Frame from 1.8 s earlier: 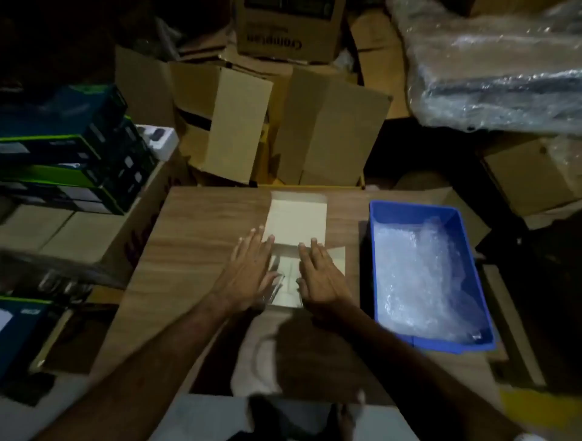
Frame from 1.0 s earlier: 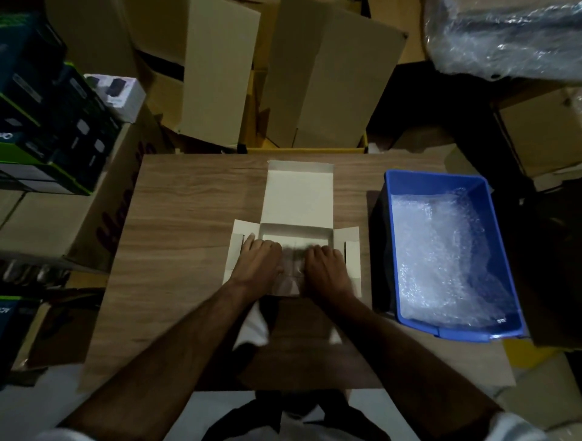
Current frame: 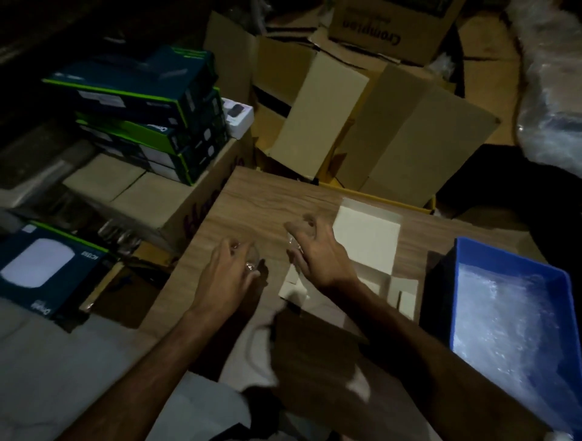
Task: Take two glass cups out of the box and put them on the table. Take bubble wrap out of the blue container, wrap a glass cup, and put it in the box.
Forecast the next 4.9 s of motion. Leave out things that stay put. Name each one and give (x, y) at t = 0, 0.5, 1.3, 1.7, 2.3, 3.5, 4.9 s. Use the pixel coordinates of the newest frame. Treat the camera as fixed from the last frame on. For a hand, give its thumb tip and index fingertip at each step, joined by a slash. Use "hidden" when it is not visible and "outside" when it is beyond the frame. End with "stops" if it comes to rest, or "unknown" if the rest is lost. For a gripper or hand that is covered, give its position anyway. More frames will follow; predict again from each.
clear glass cup: (246, 260) (227, 277) stops
clear glass cup: (296, 244) (260, 255) (266, 255) stops
bubble wrap sheet: (511, 341) (511, 341) (511, 341) (511, 341) (491, 330) (485, 321) (367, 313)
left hand: (257, 273)/(253, 241) (232, 285)/(224, 258) (272, 281)/(264, 248) (384, 313)/(385, 275) (440, 329)/(453, 295) (476, 298)/(488, 296) (340, 293)/(326, 233)
right hand: (292, 246)/(288, 220) (254, 259)/(249, 239) (300, 268)/(308, 245) (429, 321)/(446, 297) (487, 382)/(498, 349) (517, 341)/(538, 317) (430, 309)/(437, 279)

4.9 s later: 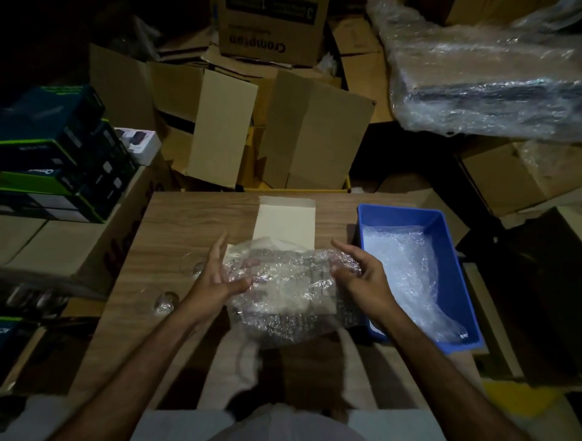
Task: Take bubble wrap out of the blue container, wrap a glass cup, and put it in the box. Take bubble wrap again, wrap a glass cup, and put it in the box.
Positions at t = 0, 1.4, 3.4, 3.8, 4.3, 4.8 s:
bubble wrap sheet: (286, 291) (291, 276) (277, 287) (278, 290) (279, 291) (275, 286)
left hand: (254, 280)/(231, 230) (274, 271)/(280, 268) (271, 282)/(269, 265) (265, 303)/(260, 283) (270, 308)/(268, 271) (341, 278)/(340, 260)
right hand: (332, 270)/(332, 243) (349, 216)/(305, 234) (290, 297)/(292, 289) (288, 301)/(288, 287) (286, 303)/(286, 276) (370, 291)/(376, 265)

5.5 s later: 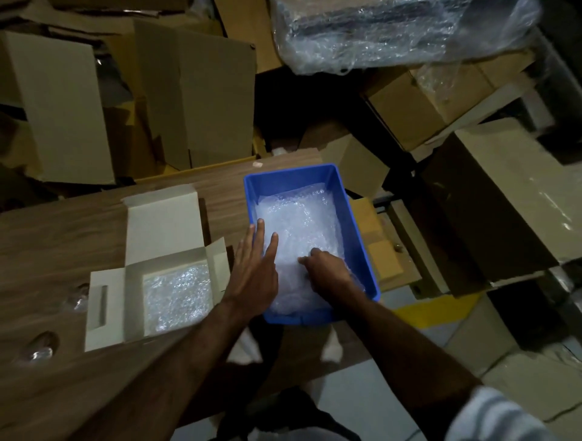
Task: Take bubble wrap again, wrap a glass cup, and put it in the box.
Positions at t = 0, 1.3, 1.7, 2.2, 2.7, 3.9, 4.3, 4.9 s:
bubble wrap sheet: (300, 244) (275, 257) (157, 301) (132, 335) (110, 310) (126, 324) (134, 317) (160, 294)
left hand: (268, 272)/(273, 234) (228, 240)/(245, 224) (121, 263)/(141, 252) (75, 298)/(107, 303) (56, 302)/(66, 299) (77, 314)/(50, 277) (119, 333)/(108, 287) (150, 315)/(139, 278)
right hand: (309, 269)/(301, 258) (294, 273)/(298, 226) (217, 267)/(212, 255) (174, 274)/(156, 272) (148, 288)/(147, 269) (151, 308)/(181, 268) (155, 320)/(163, 279) (187, 302)/(194, 271)

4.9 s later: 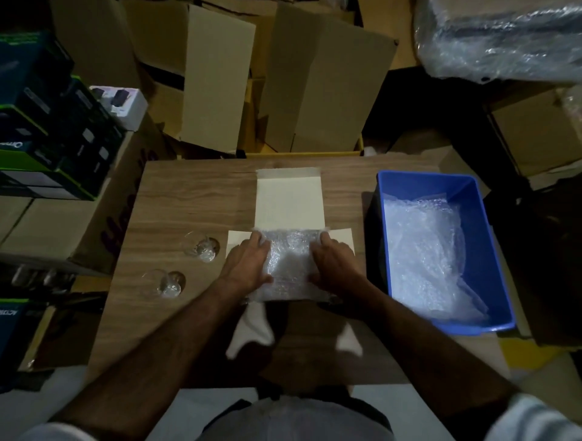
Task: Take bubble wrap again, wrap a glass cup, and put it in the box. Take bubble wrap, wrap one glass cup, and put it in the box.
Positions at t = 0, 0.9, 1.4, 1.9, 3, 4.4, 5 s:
bubble wrap sheet: (290, 264) (293, 265) (290, 264) (292, 270) (297, 280) stops
bubble wrap sheet: (427, 257) (427, 257) (427, 257) (427, 257) (427, 257) (437, 254) (448, 271)
left hand: (274, 280)/(268, 244) (273, 290)/(281, 252) (275, 266)/(276, 251) (278, 274)/(277, 254) (405, 262)/(402, 232) (402, 278)/(414, 233) (433, 256)/(439, 215)
right hand: (308, 277)/(316, 250) (305, 274)/(308, 258) (304, 269)/(306, 249) (306, 271)/(307, 257) (424, 294)/(435, 255) (462, 272)/(462, 260) (490, 257)/(488, 252)

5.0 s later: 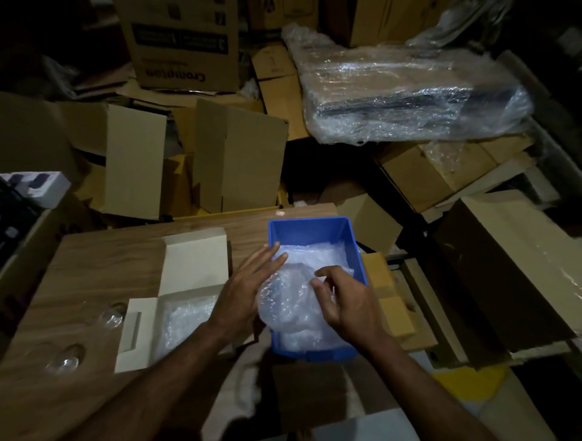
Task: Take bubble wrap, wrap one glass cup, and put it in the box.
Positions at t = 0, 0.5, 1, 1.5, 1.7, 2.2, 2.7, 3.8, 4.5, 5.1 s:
bubble wrap sheet: (296, 298) (263, 268) (216, 307) (169, 322) (150, 322) (134, 324) (138, 322) (172, 316) (168, 321) (160, 313)
left hand: (284, 287)/(284, 251) (217, 248)/(227, 254) (172, 276)/(176, 287) (131, 332)/(139, 286) (113, 312)/(114, 302) (97, 303)/(109, 290) (95, 342)/(108, 307) (146, 296)/(138, 259) (137, 315)/(144, 309) (148, 326)/(143, 298)
right hand: (312, 280)/(317, 276) (291, 255)/(282, 257) (229, 277)/(257, 248) (200, 315)/(206, 273) (187, 309)/(193, 302) (144, 316)/(166, 294) (148, 326)/(164, 296) (187, 302)/(202, 285) (189, 288)/(191, 291) (162, 312)/(169, 303)

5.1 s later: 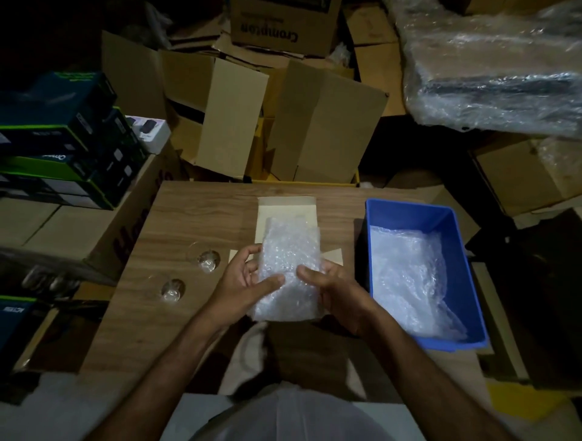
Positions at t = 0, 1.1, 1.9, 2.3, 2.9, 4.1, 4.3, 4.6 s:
clear glass cup: (206, 259) (206, 259) (206, 259) (202, 259) (210, 252) (290, 279) (297, 286) (299, 286)
bubble wrap sheet: (288, 270) (272, 280) (203, 263) (200, 244) (206, 240) (285, 275) (294, 282) (296, 282)
left hand: (280, 280)/(271, 253) (254, 269)/(258, 261) (191, 263)/(192, 249) (200, 269)/(196, 241) (211, 255)/(208, 231) (267, 279)/(266, 253) (263, 295)/(265, 266) (255, 286)/(257, 257)
right hand: (298, 270)/(291, 262) (281, 259)/(279, 253) (212, 262)/(211, 250) (210, 244)/(202, 236) (210, 241)/(209, 230) (296, 265)/(295, 268) (301, 272)/(300, 275) (302, 282)/(299, 265)

